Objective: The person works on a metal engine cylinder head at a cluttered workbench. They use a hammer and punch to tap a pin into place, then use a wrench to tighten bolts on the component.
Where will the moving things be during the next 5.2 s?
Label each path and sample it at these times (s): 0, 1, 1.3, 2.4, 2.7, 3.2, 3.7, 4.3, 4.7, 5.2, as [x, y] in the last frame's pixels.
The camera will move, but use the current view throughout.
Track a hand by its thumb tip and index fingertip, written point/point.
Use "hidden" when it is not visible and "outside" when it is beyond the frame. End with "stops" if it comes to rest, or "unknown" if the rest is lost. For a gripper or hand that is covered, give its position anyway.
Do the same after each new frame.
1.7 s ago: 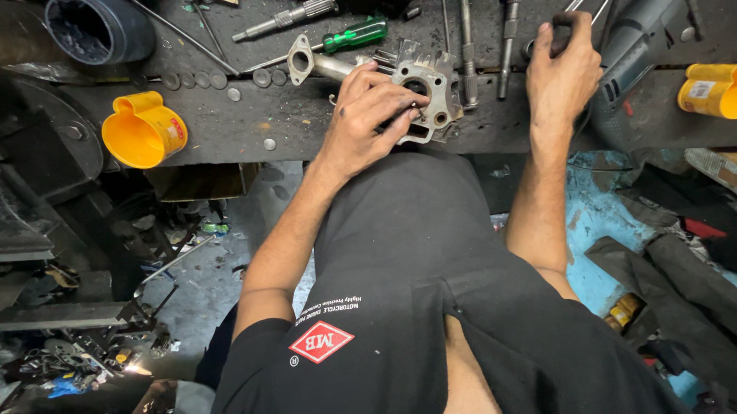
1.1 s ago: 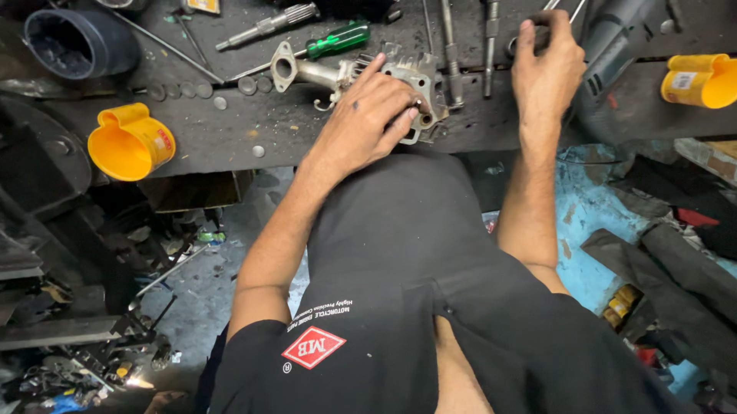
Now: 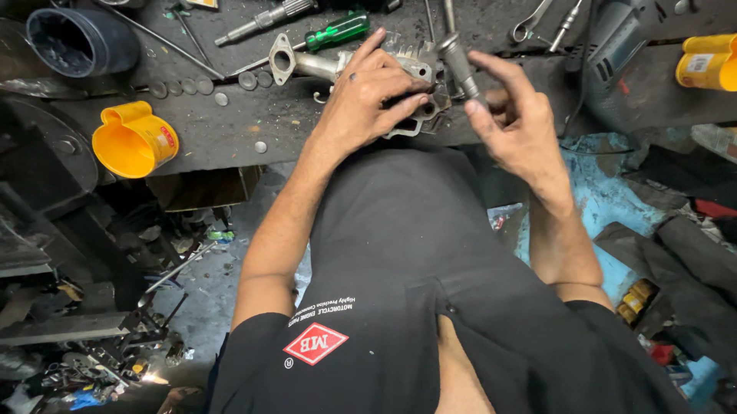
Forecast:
splined steel shaft (makeshift hammer): [471, 89] [491, 122] [524, 122] [516, 90] [519, 84] [507, 89] [542, 214] [484, 171] [512, 133] [487, 129]
left hand: [424, 103]/[425, 86] [425, 112]/[422, 101] [423, 116]/[422, 103] [389, 115]/[386, 102] [393, 126]/[394, 112] [399, 134]/[404, 118] [409, 140]/[417, 123] [408, 133]/[413, 117] [396, 123]/[394, 110] [399, 129]/[401, 113]
right hand: [470, 107]/[481, 58] [480, 114]/[494, 84] [465, 133]/[475, 117] [514, 100]/[529, 87] [517, 92]/[533, 84] [502, 102]/[519, 87] [482, 181]/[496, 177] [474, 177]/[499, 174] [499, 151]/[527, 144] [479, 147]/[507, 133]

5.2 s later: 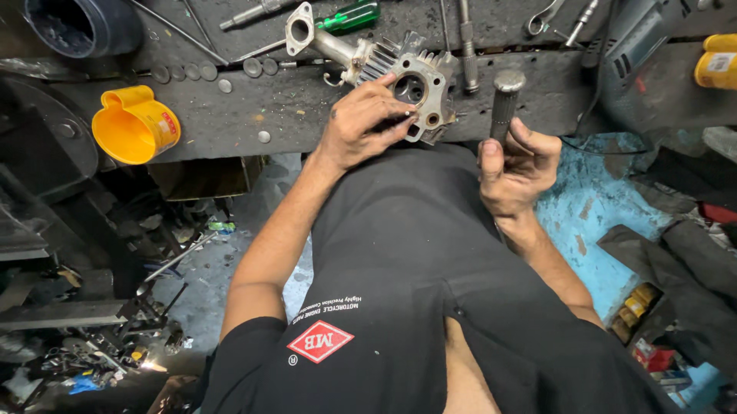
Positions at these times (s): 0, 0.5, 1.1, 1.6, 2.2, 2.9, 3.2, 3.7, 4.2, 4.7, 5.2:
finned metal cylinder head: [407, 86] [408, 86] [408, 82] [407, 82] [409, 79] [408, 84] [391, 95] stops
splined steel shaft (makeshift hammer): [500, 127] [478, 140] [460, 152] [519, 206] [469, 152] [528, 102] [517, 120] [533, 79] [449, 29] [438, 35] [428, 42]
small thin metal punch: [407, 110] hidden hidden hidden hidden [396, 120] [389, 105] [375, 118] [330, 152] [314, 196] [357, 189]
left hand: [408, 123]/[411, 107] [417, 136]/[428, 116] [418, 137]/[427, 116] [417, 133]/[423, 117] [418, 132]/[425, 113] [412, 121]/[415, 108] [386, 113]/[386, 100] [390, 131]/[386, 107] [347, 163]/[334, 136] [332, 200]/[316, 182] [377, 195]/[368, 176]
right hand: [490, 145]/[520, 131] [472, 151]/[496, 140] [468, 163]/[474, 156] [460, 183]/[474, 178] [473, 167]/[491, 165] [514, 126]/[545, 116] [499, 133]/[540, 108] [493, 98]/[527, 71] [436, 31]/outside [367, 54]/[362, 34] [382, 61]/[377, 47]

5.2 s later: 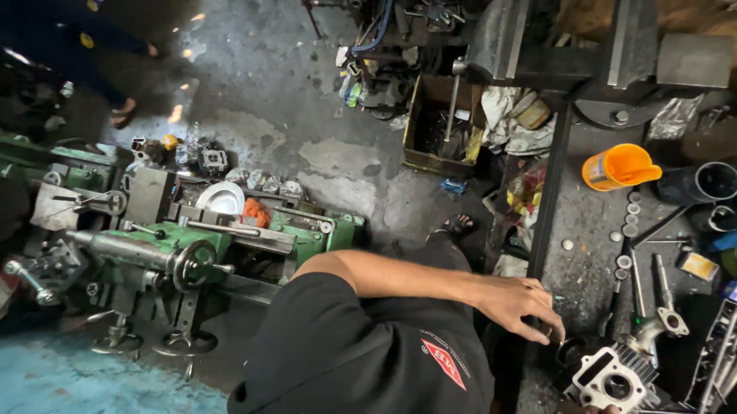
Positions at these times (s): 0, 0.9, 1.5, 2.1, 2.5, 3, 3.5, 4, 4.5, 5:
splined steel shaft (makeshift hammer): [636, 411] [686, 360] [602, 236] [622, 237] [599, 269] [622, 286] [586, 297] [569, 351] [554, 359] [582, 329]
small thin metal punch: [546, 329] [578, 258] [519, 191] hidden hidden hidden [492, 220] [487, 257] [486, 270] [506, 254]
left hand: [541, 346]/[559, 343] [579, 271]/[595, 263] [530, 201]/[538, 187] [361, 54]/[359, 52] outside [422, 155]/[419, 154] [502, 230]/[502, 219] [496, 266]/[499, 259] [494, 281]/[496, 273] [515, 263]/[517, 257]
right hand: [622, 370]/[626, 366] [671, 348]/[672, 345] [595, 234]/[605, 237] [621, 232]/[615, 238] [596, 262]/[602, 263] [619, 279]/[613, 288] [578, 292]/[594, 287] [562, 342]/[567, 343] [553, 354]/[558, 353] [571, 320]/[579, 317]

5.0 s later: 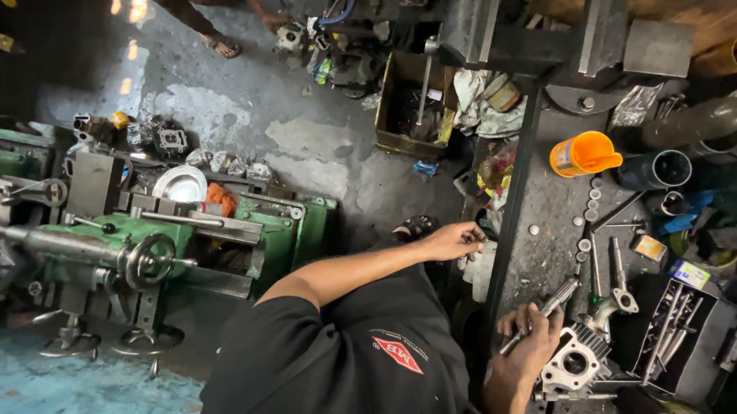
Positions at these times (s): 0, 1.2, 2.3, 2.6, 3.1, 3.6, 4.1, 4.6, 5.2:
splined steel shaft (makeshift hammer): [542, 313] outside outside outside outside [538, 407] outside [543, 400] [546, 405]
small thin metal punch: [473, 238] [577, 254] [566, 352] [554, 346] [559, 355] [562, 377] [564, 374] hidden hidden
left hand: [481, 247]/[483, 241] [579, 259]/[588, 246] [559, 351]/[568, 346] [552, 345]/[553, 339] [555, 354]/[556, 348] [556, 375]/[573, 376] [556, 373]/[572, 374] [552, 374]/[569, 373] [558, 373]/[570, 370]
right hand: [532, 305]/[540, 301] outside outside outside outside [534, 402]/[548, 400] outside [537, 409]/[556, 409] [546, 412]/outside

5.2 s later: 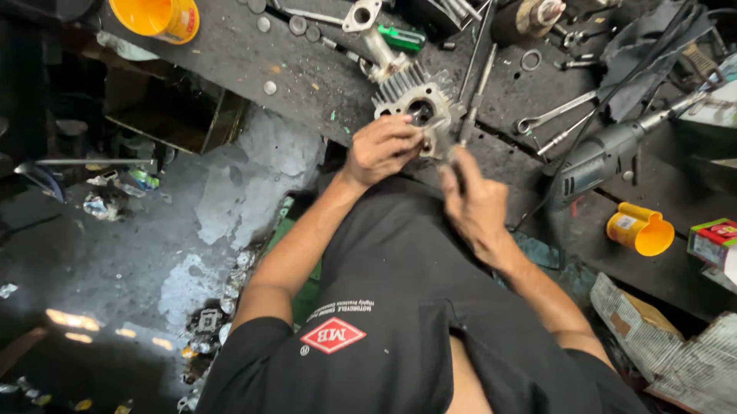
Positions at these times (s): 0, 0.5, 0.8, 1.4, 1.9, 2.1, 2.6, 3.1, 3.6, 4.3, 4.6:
splined steel shaft (makeshift hammer): [453, 170] [503, 162] [492, 146] [500, 152] [490, 169] [472, 195] [448, 209] [456, 205] [450, 201] [458, 235] [464, 241]
small thin metal punch: hidden [424, 135] [435, 137] [407, 155] [430, 180] [431, 182] [435, 176] [437, 177] [438, 175] [438, 171] [440, 168]
left hand: [424, 144]/[419, 135] [426, 139]/[428, 127] [431, 143]/[438, 133] [409, 150]/[411, 146] [419, 176]/[434, 167] [417, 179]/[434, 168] [421, 171]/[440, 161] [421, 175]/[441, 163] [423, 173]/[442, 161] [422, 166]/[440, 157] [424, 166]/[441, 156]
right hand: [459, 173]/[469, 153] [489, 168]/[491, 150] [483, 156]/[484, 139] [490, 159]/[493, 144] [481, 176]/[483, 164] [462, 199]/[469, 188] [437, 207]/[448, 200] [442, 194]/[452, 195] [438, 196]/[449, 188] [448, 208]/[456, 210] [452, 213]/[457, 217]

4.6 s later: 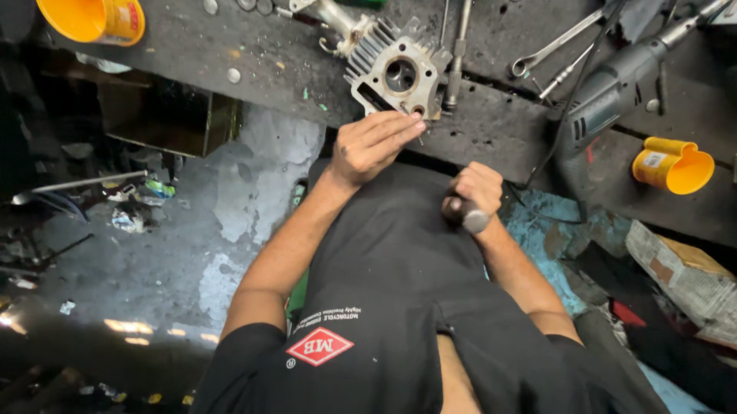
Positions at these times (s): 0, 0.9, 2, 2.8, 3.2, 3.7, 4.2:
splined steel shaft (makeshift hammer): [463, 213] [483, 216] [473, 172] [463, 192] [464, 197] [458, 194] [454, 169]
small thin metal punch: [420, 138] [420, 139] [426, 160] [420, 142] stops
left hand: [404, 138]/[418, 125] [401, 141]/[418, 127] [405, 155]/[426, 144] [401, 143]/[419, 126] stops
right hand: [445, 184]/[452, 188] [456, 200]/[470, 195] [460, 162]/[468, 158] [448, 181]/[454, 178] [446, 174]/[453, 178] [441, 174]/[452, 173] [444, 167]/[453, 160]

